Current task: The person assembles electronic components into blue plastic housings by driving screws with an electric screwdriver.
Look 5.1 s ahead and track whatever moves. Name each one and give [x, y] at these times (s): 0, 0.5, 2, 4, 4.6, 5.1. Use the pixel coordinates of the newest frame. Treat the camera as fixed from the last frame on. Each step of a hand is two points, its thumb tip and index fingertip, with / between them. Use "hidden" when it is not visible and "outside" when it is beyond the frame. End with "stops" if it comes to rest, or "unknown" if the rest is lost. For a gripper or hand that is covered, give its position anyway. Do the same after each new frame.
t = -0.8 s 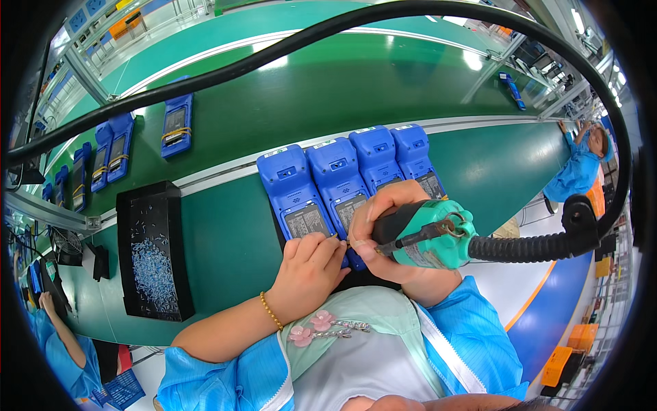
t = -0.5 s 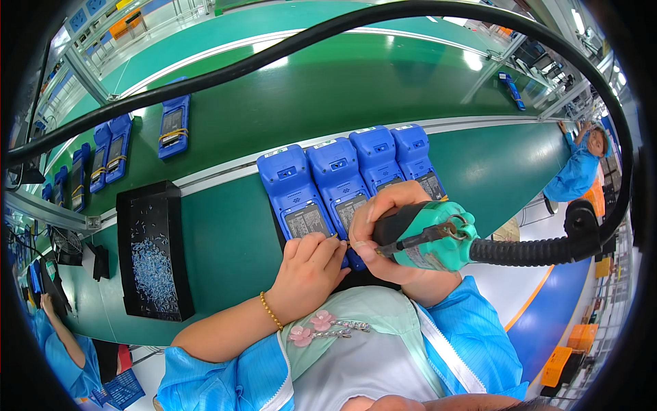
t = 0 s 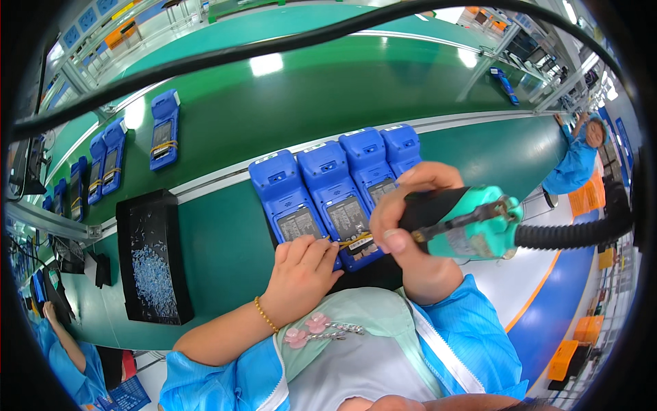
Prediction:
green and black electric screwdriver: [459, 222] [457, 198] [448, 210] [450, 198] [488, 173] [477, 172]
left hand: [336, 276]/[336, 250] [369, 277]/[380, 254] [365, 275]/[376, 252] [371, 268]/[383, 248] [387, 260]/[401, 242] [394, 259]/[409, 237]
right hand: [373, 234]/[396, 175] [390, 212]/[407, 179] [385, 222]/[395, 192] [389, 210]/[406, 178] [433, 180]/[451, 149] [432, 176]/[449, 150]

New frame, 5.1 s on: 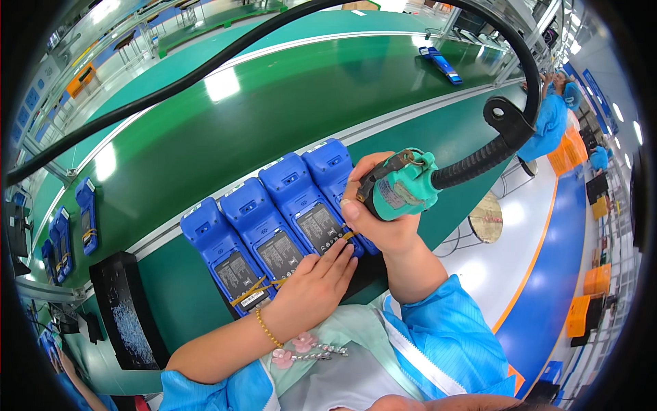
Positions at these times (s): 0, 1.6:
green and black electric screwdriver: [397, 186] [421, 198]
right hand: [341, 204]/[357, 169] [351, 205]/[371, 177]

